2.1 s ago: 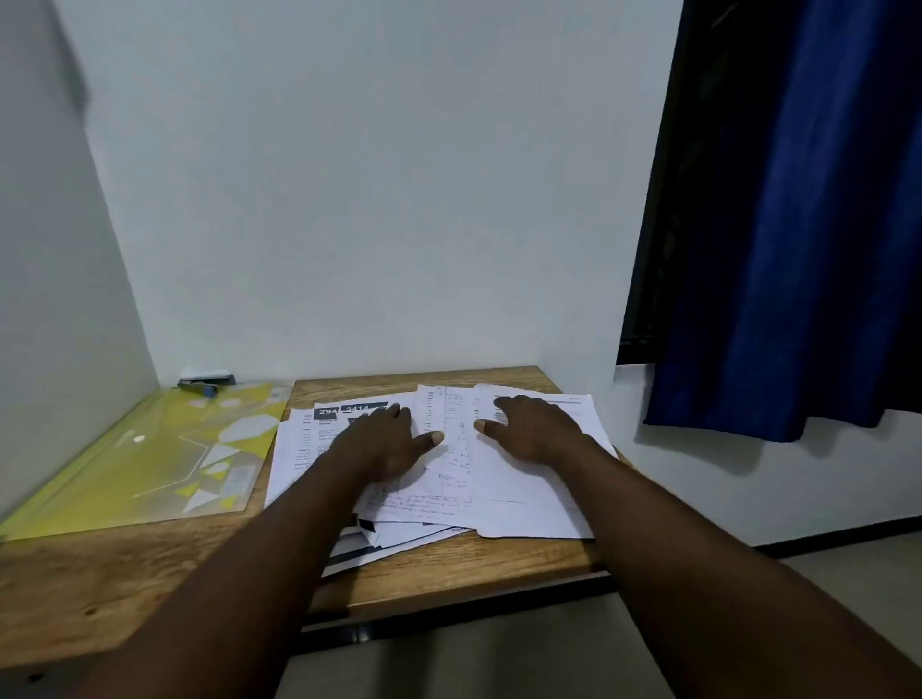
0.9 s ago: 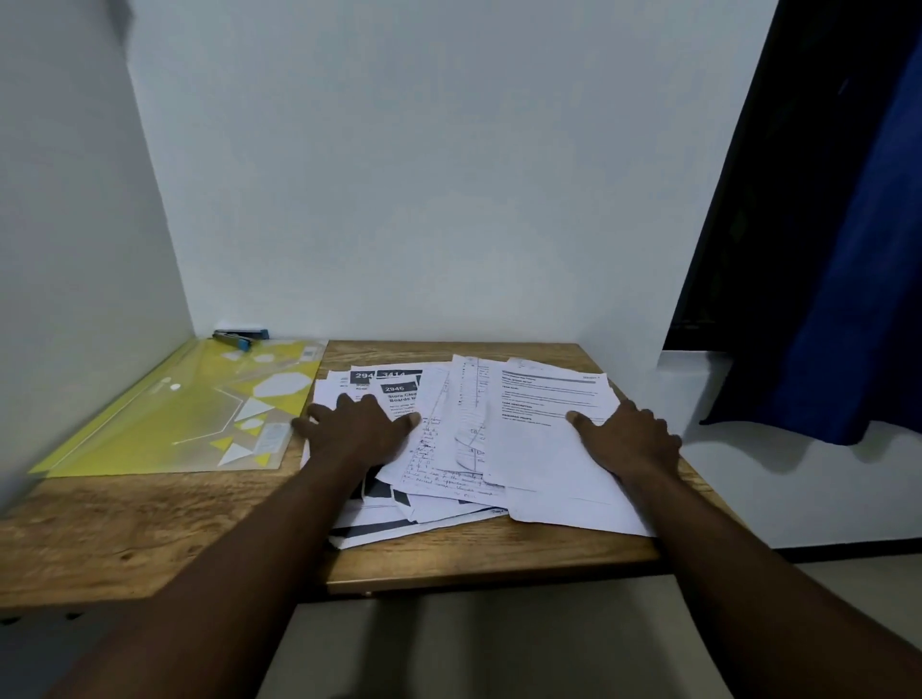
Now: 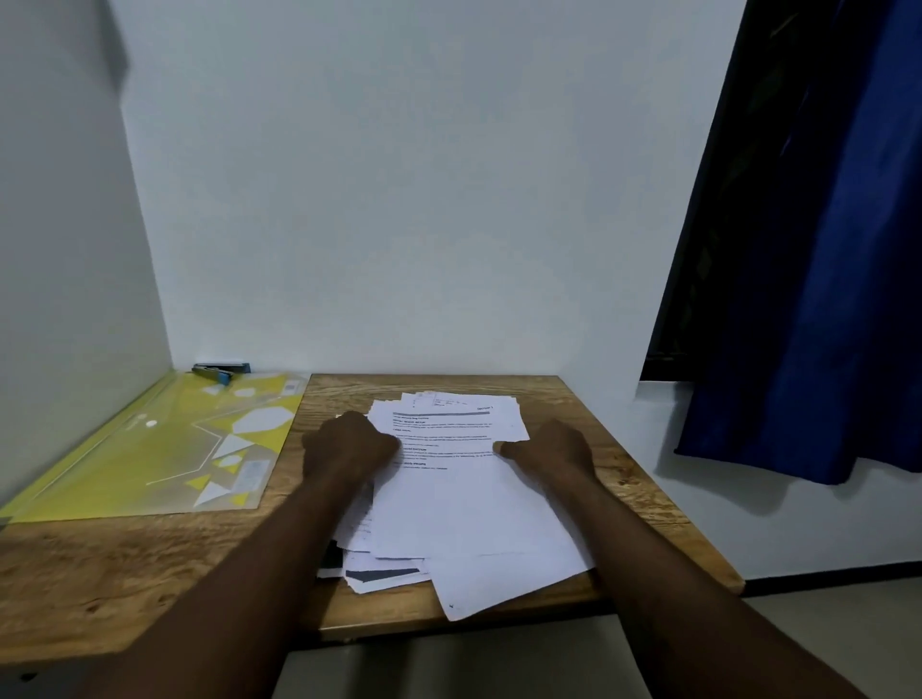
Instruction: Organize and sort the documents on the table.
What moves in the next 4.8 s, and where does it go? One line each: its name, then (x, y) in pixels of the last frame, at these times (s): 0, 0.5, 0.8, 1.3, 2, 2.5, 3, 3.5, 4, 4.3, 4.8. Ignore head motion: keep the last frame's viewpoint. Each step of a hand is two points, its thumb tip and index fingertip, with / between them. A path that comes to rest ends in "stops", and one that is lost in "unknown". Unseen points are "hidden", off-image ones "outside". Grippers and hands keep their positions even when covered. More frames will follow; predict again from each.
stack of mixed papers: (454, 497) (431, 496) (440, 492) (439, 289) (440, 329) (438, 370) (470, 350) (412, 374) (420, 356) (421, 390) (427, 396)
printed sheet with gray header: (461, 483) (431, 482) (440, 467) (440, 278) (440, 329) (438, 370) (470, 350) (412, 374) (420, 356) (421, 390) (427, 396)
left hand: (391, 442)/(368, 444) (392, 439)/(358, 435) (394, 460)/(398, 438) (402, 275)/(393, 250) (406, 301)/(390, 286) (413, 336)/(409, 332) (367, 359)/(387, 369) (335, 367)/(322, 333) (348, 326)/(329, 309) (347, 370)/(341, 366) (342, 356)/(345, 350)
right hand: (499, 442)/(535, 439) (469, 434)/(498, 434) (457, 437)/(477, 441) (474, 290)/(481, 266) (483, 308)/(486, 301) (460, 340)/(465, 326) (485, 365)/(490, 359) (591, 330)/(541, 342) (486, 368)/(493, 348) (482, 405)/(483, 383) (497, 392)/(493, 378)

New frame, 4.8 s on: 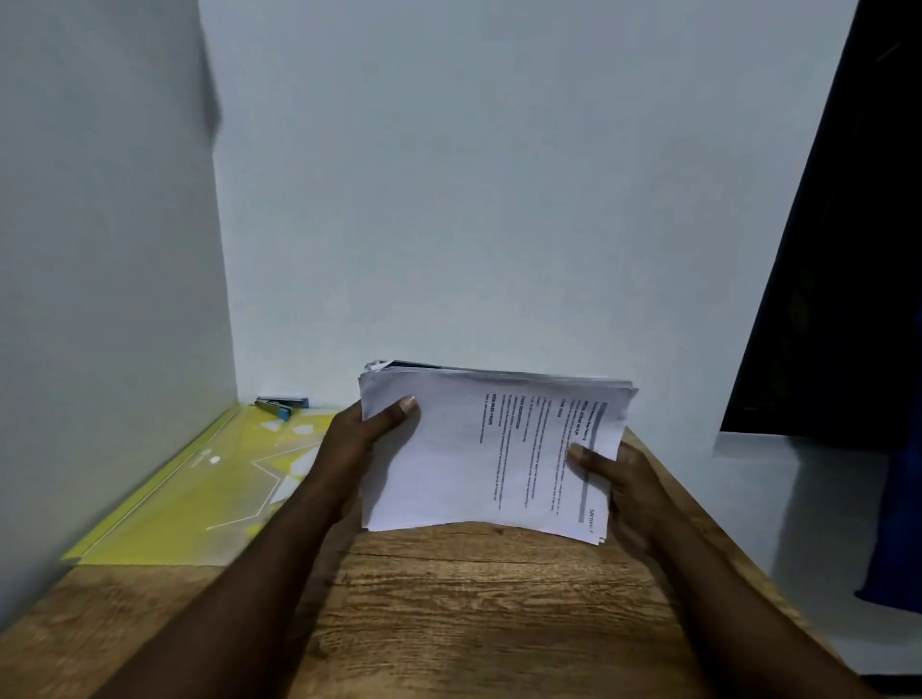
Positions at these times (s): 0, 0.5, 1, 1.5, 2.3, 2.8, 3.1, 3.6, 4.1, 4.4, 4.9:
stack of mixed papers: (494, 450) (495, 452) (494, 446) (476, 469) (484, 399) (485, 405) (487, 407) (484, 412) stops
printed sheet with gray header: (494, 450) (495, 452) (494, 446) (476, 469) (484, 399) (485, 405) (487, 407) (484, 412) stops
left hand: (409, 404)/(410, 396) (417, 413)/(409, 420) (427, 446)/(410, 443) (441, 348)/(418, 319) (445, 380)/(445, 360) (443, 404)/(441, 399) (449, 394)/(445, 388) (417, 270)/(422, 272) (440, 271)/(433, 285) (410, 283)/(407, 297) (402, 266)/(425, 284)
right hand: (572, 449)/(565, 432) (567, 456)/(564, 432) (553, 478)/(556, 450) (562, 442)/(551, 422) (512, 418)/(515, 395) (515, 437)/(516, 425) (519, 425)/(523, 407) stops

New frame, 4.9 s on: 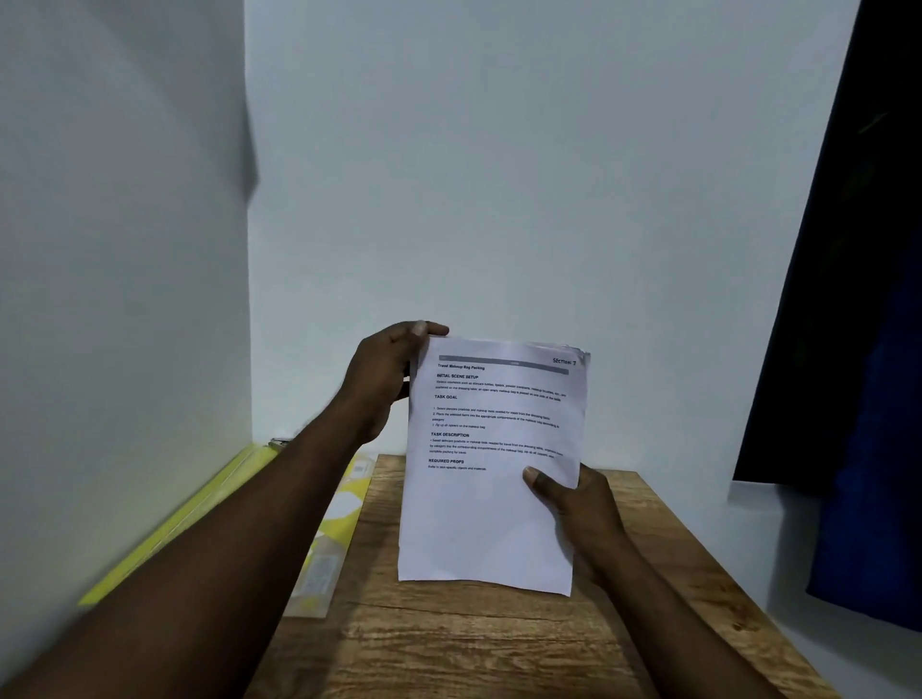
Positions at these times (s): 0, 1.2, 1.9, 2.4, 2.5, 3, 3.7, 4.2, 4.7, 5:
stack of mixed papers: (494, 464) (491, 469) (495, 467) (494, 468) (498, 470) (495, 466) (459, 511) (472, 566) (485, 562) (489, 569)
printed sheet with gray header: (494, 464) (490, 475) (502, 476) (501, 477) (505, 479) (507, 476) (463, 524) (477, 572) (489, 566) (509, 561)
left hand: (422, 320)/(443, 336) (436, 364)/(454, 379) (453, 509)/(452, 508) (458, 498)/(453, 494) (458, 501)/(454, 497) (457, 504)/(454, 499) (420, 509)/(436, 506) (432, 532)/(445, 529) (443, 529)/(447, 517) (444, 522)/(450, 516)
right hand: (527, 475)/(531, 459) (526, 481)/(529, 461) (518, 535)/(522, 502) (504, 541)/(517, 509) (507, 542)/(519, 511) (509, 542)/(520, 513) (502, 582)/(496, 544) (515, 542)/(525, 522) (529, 532)/(549, 512) (553, 529)/(556, 526)

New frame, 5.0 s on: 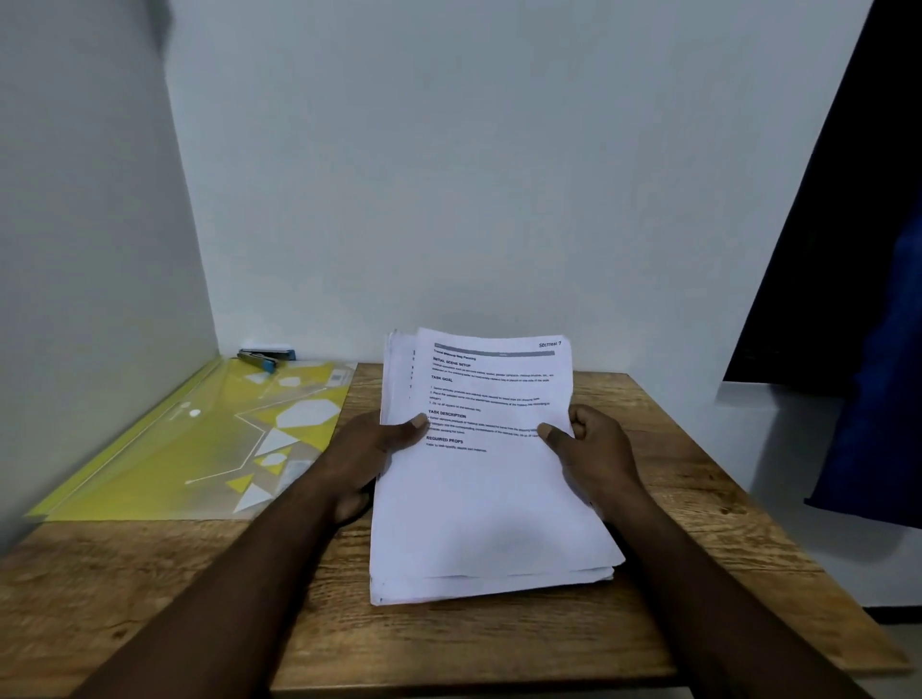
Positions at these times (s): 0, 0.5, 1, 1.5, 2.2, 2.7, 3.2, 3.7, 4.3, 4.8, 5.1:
stack of mixed papers: (475, 468) (450, 464) (441, 465) (442, 464) (454, 472) (454, 472) (458, 470) (459, 469) (444, 463) stops
printed sheet with gray header: (494, 454) (621, 475) (653, 503) (661, 516) (661, 502) (669, 504) (723, 517) stops
printed sheet with gray header: hidden (452, 468) (452, 470) (451, 471) (463, 479) (463, 478) (468, 477) (480, 467) (619, 462) (657, 510) (633, 504)
left hand: (426, 424)/(433, 419) (414, 416)/(418, 418) (397, 413)/(399, 414) (396, 414)/(398, 414) (406, 424)/(409, 420) (408, 424)/(410, 420) (410, 418)/(414, 417) (409, 409)/(416, 409) (397, 400)/(400, 409) stops
right hand: (542, 428)/(546, 425) (655, 452)/(670, 429) (684, 479)/(707, 437) (691, 476)/(711, 452) (705, 470)/(716, 455) (705, 478)/(722, 449) (578, 429)/(600, 423) (535, 439)/(561, 447) (651, 429)/(661, 436) (683, 470)/(698, 449) (568, 420)/(591, 431)

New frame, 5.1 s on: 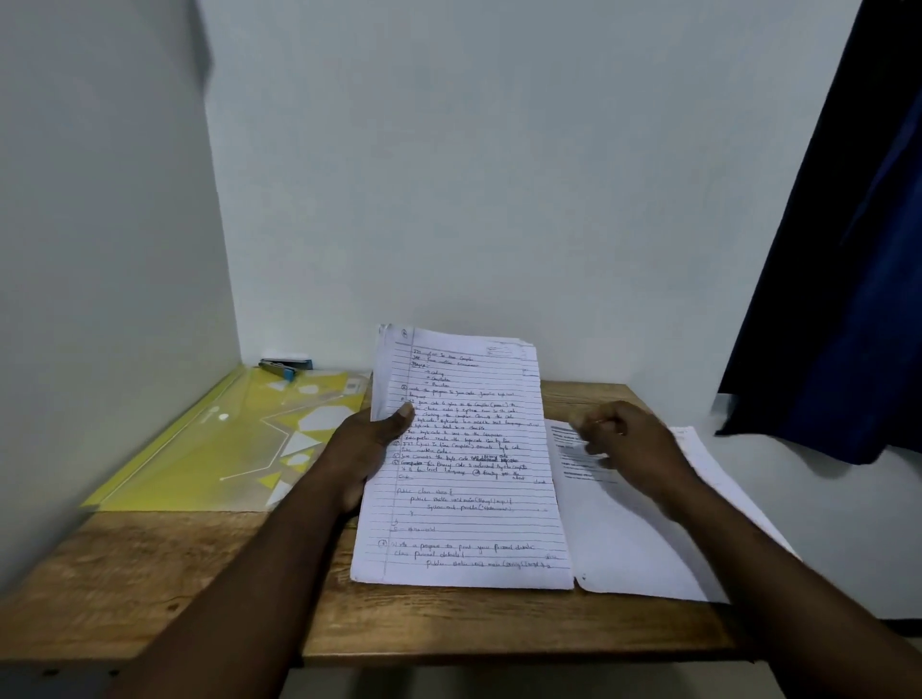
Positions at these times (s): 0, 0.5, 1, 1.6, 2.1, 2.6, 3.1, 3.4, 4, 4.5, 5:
stack of mixed papers: (461, 461) (453, 475) (452, 476) (449, 475) (412, 452) (210, 328) (180, 290) (187, 331) (302, 376) (517, 460) (511, 473)
handwritten lined sheets: (464, 461) (486, 452) (506, 444) (507, 466) (512, 483) (377, 463) (299, 497) (291, 509) (200, 511) stops
printed sheet with gray header: hidden hidden hidden hidden (408, 452) (220, 332) (187, 293) (195, 335) (310, 378) (529, 455) (526, 458)
left hand: (413, 404)/(418, 410) (412, 427)/(420, 424) (416, 422)/(414, 412) (412, 422)/(410, 412) (404, 422)/(398, 411) (161, 300)/(149, 292) (79, 255)/(85, 225) (96, 299)/(93, 274) (231, 349)/(224, 329) (456, 406)/(468, 408) (447, 425)/(461, 426)
right hand: (569, 424)/(590, 435) (535, 425)/(537, 410) (550, 428)/(548, 408) (542, 437)/(544, 421) (537, 448)/(541, 427) (418, 438)/(423, 423) (340, 447)/(373, 423) (346, 457)/(373, 430) (450, 360)/(424, 387) (564, 429)/(567, 404) (556, 440)/(566, 421)

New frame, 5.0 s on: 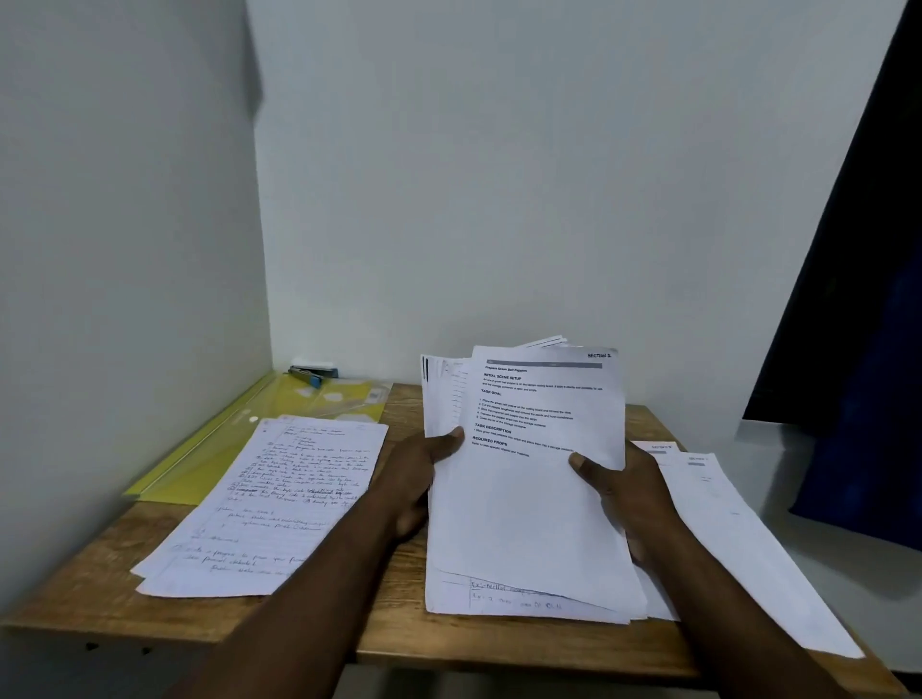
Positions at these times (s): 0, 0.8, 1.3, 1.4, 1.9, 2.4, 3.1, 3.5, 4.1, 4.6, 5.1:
stack of mixed papers: (523, 487) (462, 487) (464, 479) (466, 481) (460, 482) (462, 483) (463, 481) (463, 482) (439, 471) (435, 471) (454, 471)
printed sheet with gray header: (539, 473) (476, 476) (500, 465) (506, 467) (510, 468) (506, 469) (507, 468) (504, 470) (523, 451) (512, 454) (648, 444)
left hand: (462, 436)/(477, 439) (406, 438)/(412, 437) (408, 435)/(415, 437) (410, 435)/(413, 436) (412, 437)/(413, 436) (428, 435)/(418, 433) (419, 442)/(419, 437) (419, 446)/(420, 440) (409, 441)/(408, 430) stops
right hand: (569, 457)/(579, 439) (514, 454)/(524, 437) (533, 450)/(541, 434) (538, 455)/(545, 439) (541, 454)/(546, 438) (536, 461)/(542, 443) (535, 459)/(543, 443) (531, 461)/(540, 445) (560, 448)/(567, 438) (561, 439)/(562, 431) (674, 445)/(678, 446)

